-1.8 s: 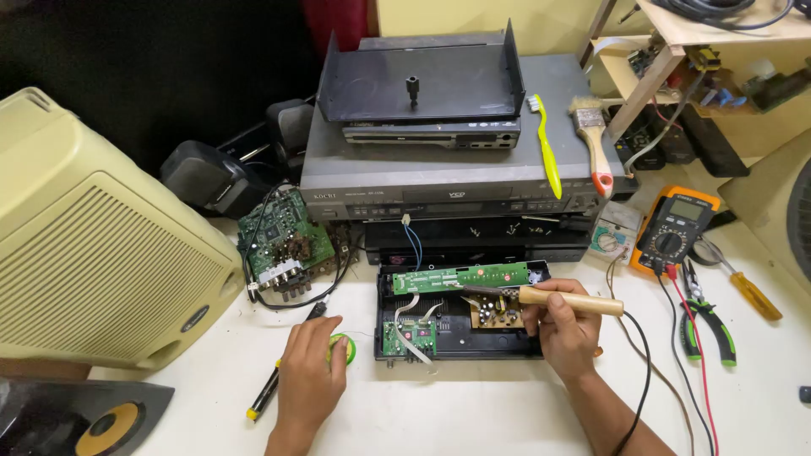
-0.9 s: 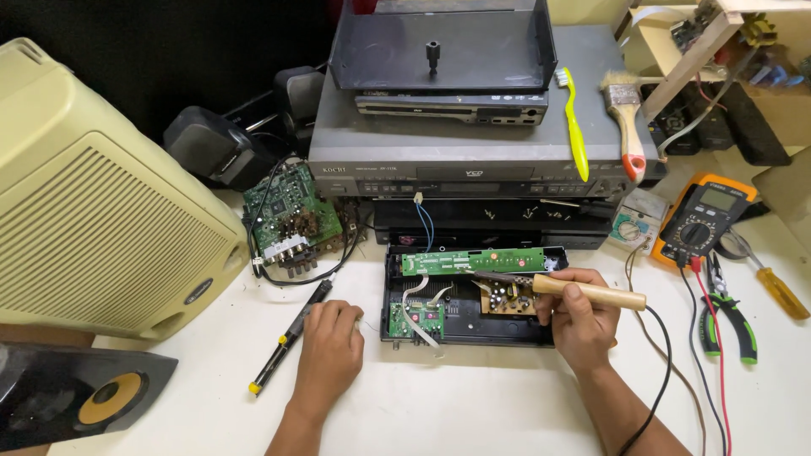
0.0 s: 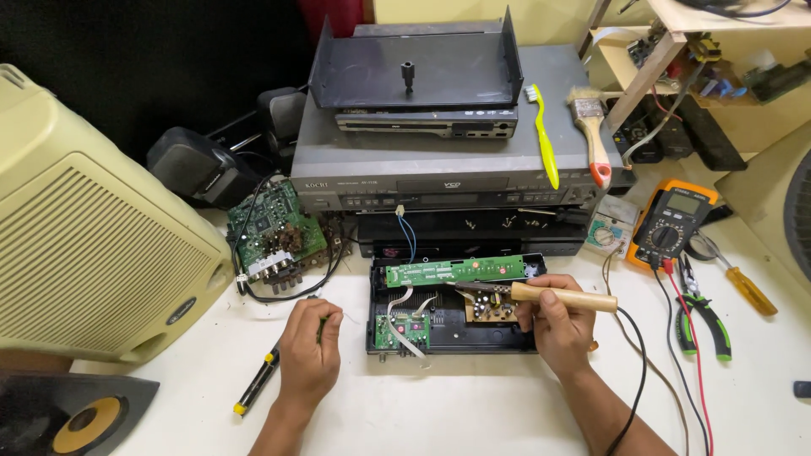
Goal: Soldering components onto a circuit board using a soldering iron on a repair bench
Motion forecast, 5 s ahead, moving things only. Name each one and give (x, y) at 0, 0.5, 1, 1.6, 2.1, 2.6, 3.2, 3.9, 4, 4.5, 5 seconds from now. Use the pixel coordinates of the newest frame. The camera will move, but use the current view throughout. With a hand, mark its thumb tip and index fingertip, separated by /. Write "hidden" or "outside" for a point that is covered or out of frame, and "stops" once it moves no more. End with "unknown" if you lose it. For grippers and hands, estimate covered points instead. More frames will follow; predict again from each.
wooden-handled soldering iron: (531, 293) (532, 293) (528, 309) (482, 345) (493, 339) (527, 307) (526, 297) stops
green spool of solder wire: (322, 328) (379, 289) (401, 322) (428, 364) (397, 331) (373, 304) (383, 289) stops
left hand: (336, 314)/(338, 313) (399, 273)/(399, 276) (423, 306)/(420, 307) (457, 345)/(452, 346) (447, 341)/(441, 344) (394, 286)/(389, 286) (403, 278)/(397, 281) stops
right hand: (546, 292)/(532, 284) (550, 292)/(534, 281) (529, 336)/(520, 308) (471, 364)/(465, 354) (485, 354)/(476, 348) (532, 319)/(528, 295) (533, 302)/(530, 289) (527, 299)/(523, 287) stops

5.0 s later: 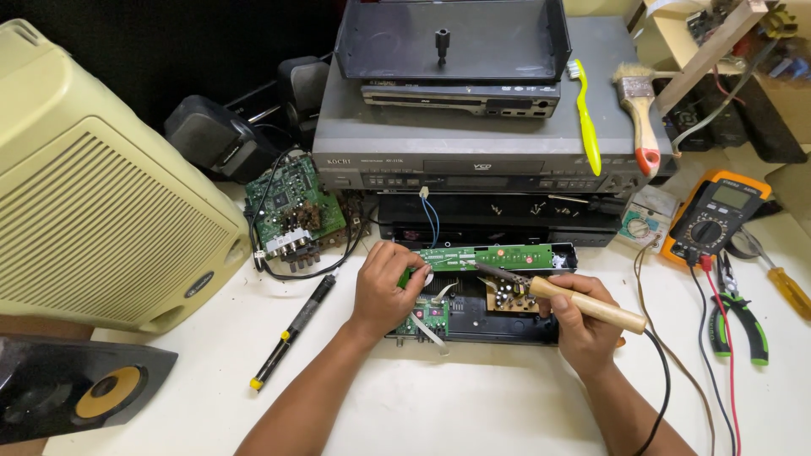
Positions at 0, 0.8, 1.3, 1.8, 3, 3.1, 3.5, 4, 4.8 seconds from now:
wooden-handled soldering iron: (551, 293) (549, 293) (544, 290) (531, 292) stops
right hand: (555, 292)/(551, 279) (555, 293)/(551, 280) (544, 293)/(542, 278) (531, 297)/(532, 278) stops

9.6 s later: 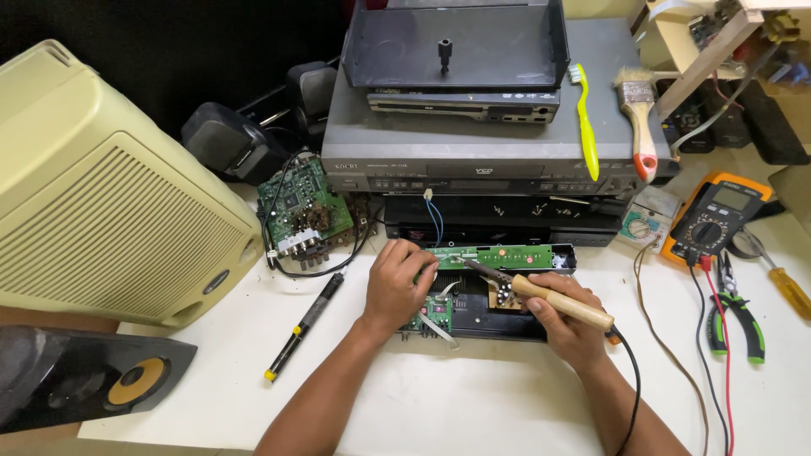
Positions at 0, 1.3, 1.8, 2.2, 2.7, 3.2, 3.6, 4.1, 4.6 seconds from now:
wooden-handled soldering iron: (531, 290) (530, 291) (530, 290) (530, 290) (530, 290) (536, 302) (511, 321) (511, 316) (520, 309)
green spool of solder wire: (418, 277) (418, 276) (418, 276) (418, 275) (430, 287) (443, 300) (466, 321) (461, 321) (440, 305)
left hand: (435, 259)/(432, 261) (434, 259)/(433, 261) (434, 259)/(433, 260) (435, 259)/(434, 260) (439, 257)/(437, 258) (465, 291)/(467, 288) (491, 314)/(494, 313) (492, 317)/(492, 316) (469, 296)/(463, 301)
right hand: (532, 295)/(531, 278) (528, 296)/(530, 278) (530, 295)/(531, 277) (532, 293)/(533, 276) (530, 295)/(531, 276) (521, 326)/(519, 314) (499, 334)/(496, 328) (499, 332)/(495, 323) (511, 323)/(502, 315)

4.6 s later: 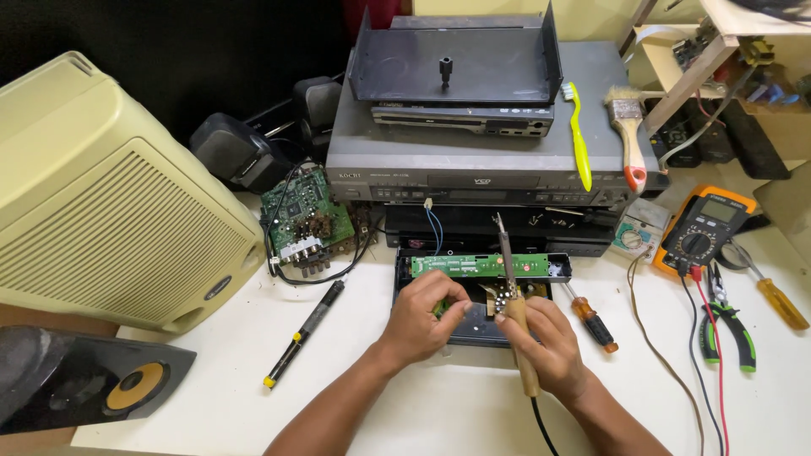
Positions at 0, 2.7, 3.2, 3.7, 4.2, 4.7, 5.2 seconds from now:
wooden-handled soldering iron: (517, 313) (536, 299) (535, 304) (533, 304) (521, 310) (502, 319) (497, 308)
green spool of solder wire: (440, 309) hidden hidden hidden (460, 318) (458, 318) (449, 317)
right hand: (508, 326)/(501, 318) (544, 311)/(538, 288) (542, 315)/(535, 291) (542, 315)/(533, 291) (506, 333)/(511, 311) (494, 333)/(491, 318) (497, 329)/(486, 310)

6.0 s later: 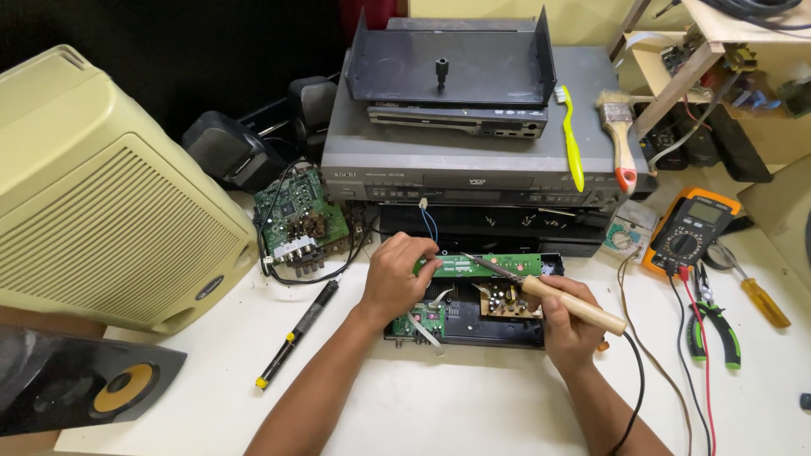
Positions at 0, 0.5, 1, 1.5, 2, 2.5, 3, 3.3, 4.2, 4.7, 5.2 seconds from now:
wooden-handled soldering iron: (540, 290) (538, 294) (534, 292) (534, 295) (530, 298) (528, 300) (528, 299) (529, 299) (529, 300) (528, 303) (519, 305)
green spool of solder wire: (418, 267) (415, 277) (418, 280) (418, 280) (418, 281) (418, 281) (418, 281) (419, 280) (429, 280) (415, 282) (418, 283)
right hand: (548, 297)/(542, 280) (546, 293)/(541, 283) (540, 293)/(536, 282) (539, 300)/(538, 287) (535, 303)/(536, 289) (534, 305)/(535, 290) (533, 305)/(535, 289) (531, 305)/(533, 289) (532, 304)/(532, 289) (532, 310)/(530, 293) (519, 314)/(518, 295)

